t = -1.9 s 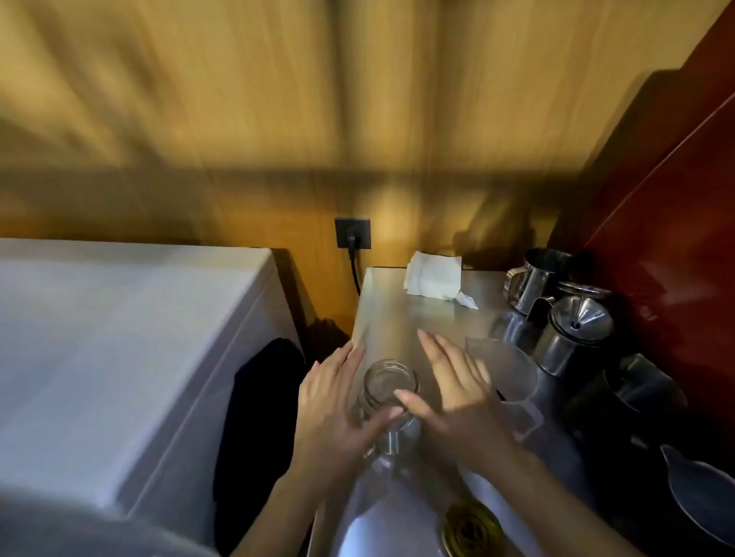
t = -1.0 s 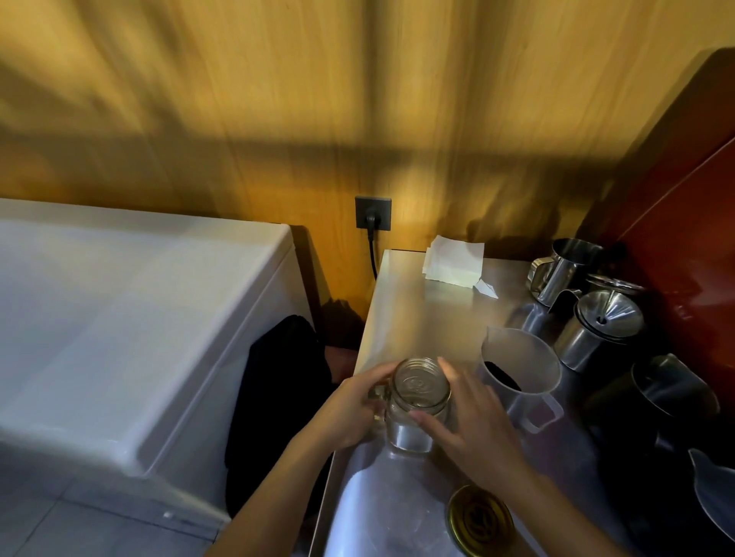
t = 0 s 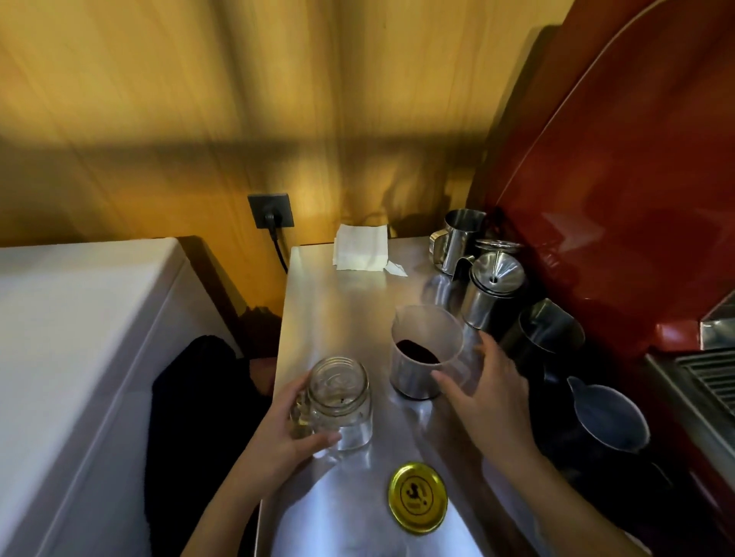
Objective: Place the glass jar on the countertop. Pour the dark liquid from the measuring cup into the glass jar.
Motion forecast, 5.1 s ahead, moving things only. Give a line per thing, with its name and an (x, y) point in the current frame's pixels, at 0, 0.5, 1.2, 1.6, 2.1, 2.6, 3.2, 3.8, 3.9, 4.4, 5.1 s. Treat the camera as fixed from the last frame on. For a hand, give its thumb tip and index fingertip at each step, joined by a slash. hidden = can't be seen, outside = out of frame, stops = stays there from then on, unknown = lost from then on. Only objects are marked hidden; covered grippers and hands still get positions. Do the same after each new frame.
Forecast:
glass jar with handle: (340, 403) (341, 403) (343, 404) (347, 399) (348, 395) (347, 397) (349, 395) stops
clear plastic measuring cup: (425, 350) (430, 364) (429, 347) (411, 329) (378, 336) (359, 338) (347, 337) (339, 328) (336, 327) (332, 319) (333, 319)
left hand: (343, 444)/(323, 374) (345, 446)/(328, 381) (350, 437)/(324, 374) (361, 428)/(328, 367) (368, 419)/(332, 362) (365, 418)/(329, 363) (367, 411)/(329, 360) stops
right hand: (434, 375)/(470, 338) (448, 350)/(466, 366) (458, 320)/(458, 330) (451, 297)/(443, 293) (383, 301)/(384, 294) (349, 309)/(354, 296) (334, 329)/(339, 310) (335, 340)/(341, 318) (334, 339)/(339, 319) (324, 338)/(335, 320) (328, 335)/(341, 317)

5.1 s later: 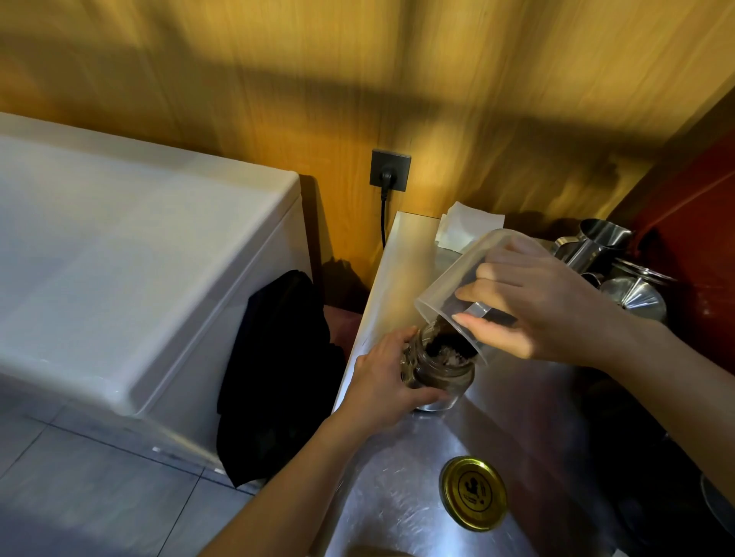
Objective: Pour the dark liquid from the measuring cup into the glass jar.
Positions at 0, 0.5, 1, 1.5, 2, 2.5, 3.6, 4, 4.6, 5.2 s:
clear plastic measuring cup: (477, 291) (476, 289) (476, 289) (477, 289) (475, 289) (475, 290) (467, 292) (462, 293) (456, 301) (456, 309)
right hand: (456, 305)/(468, 292) (458, 304)/(469, 292) (456, 306)/(466, 292) (459, 304)/(474, 295) (458, 311)/(469, 299) (459, 317)/(466, 300) (460, 332)/(463, 311) (456, 341)/(458, 323) (455, 348)/(462, 336) (464, 363)/(481, 358)

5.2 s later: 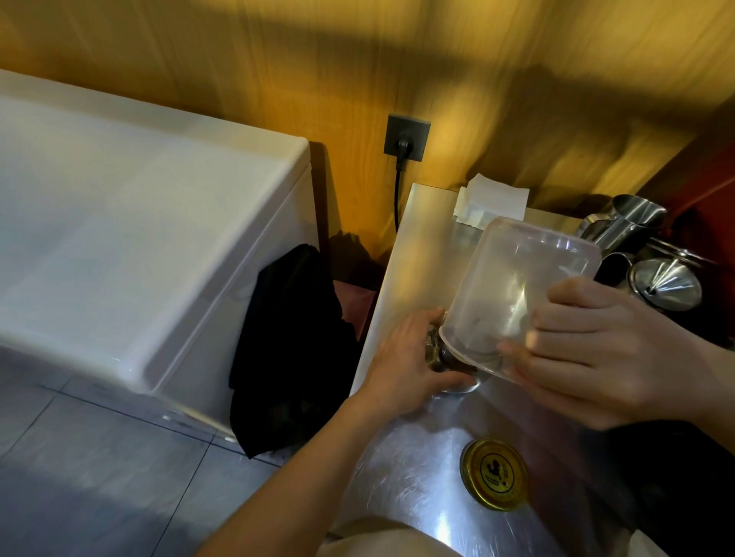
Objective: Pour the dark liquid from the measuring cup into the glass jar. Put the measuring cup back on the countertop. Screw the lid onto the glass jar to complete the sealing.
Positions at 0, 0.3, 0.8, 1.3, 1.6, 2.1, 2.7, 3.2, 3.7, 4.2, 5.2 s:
glass jar with handle: (457, 364) (456, 366) (466, 354) (467, 350) (467, 350) (465, 349) (464, 349) (463, 353) (455, 360) (456, 364) (455, 368)
clear plastic measuring cup: (518, 300) (524, 297) (553, 285) (591, 305) (586, 329) stops
gold metal jar lid: (494, 473) (494, 473) (494, 473) (494, 473) (494, 473) (494, 473) (495, 474) (521, 398) (484, 335) (477, 336) (473, 339)
left hand: (478, 377)/(449, 318) (476, 379)/(445, 318) (482, 381)/(452, 313) (478, 383)/(449, 314) (470, 386)/(446, 314) (466, 385)/(448, 316) (459, 385)/(449, 320) (473, 390)/(447, 320) (468, 391)/(448, 321) (467, 391)/(455, 325) (473, 393)/(470, 320)
right hand: (506, 352)/(523, 347) (506, 347)/(527, 346) (518, 324)/(530, 312) (614, 303)/(622, 317) (624, 343)/(610, 356) (610, 376)/(610, 373) (475, 509)/(493, 432) (499, 423)/(523, 368) (465, 357)/(482, 309) (461, 366)/(465, 312) (445, 360)/(471, 302)

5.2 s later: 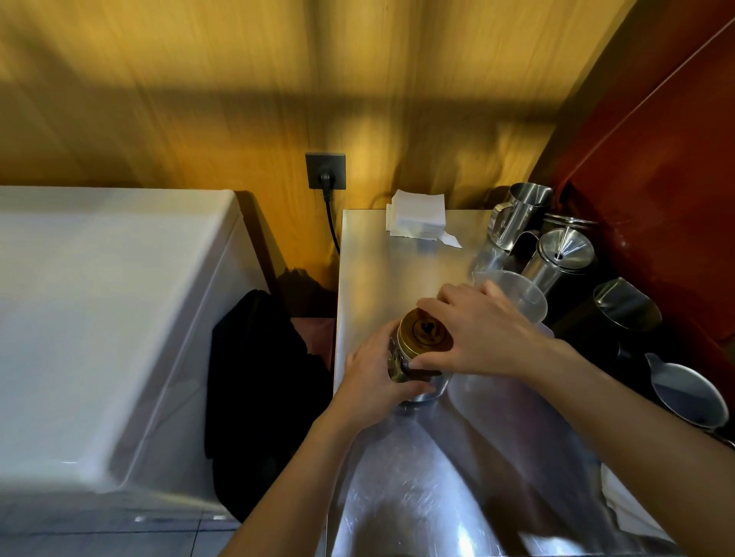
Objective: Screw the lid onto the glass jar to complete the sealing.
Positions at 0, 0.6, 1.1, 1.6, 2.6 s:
right hand: (408, 360)/(417, 303) (425, 369)/(392, 317) (397, 358)/(405, 311) (407, 363)/(403, 315) (395, 355)/(411, 332)

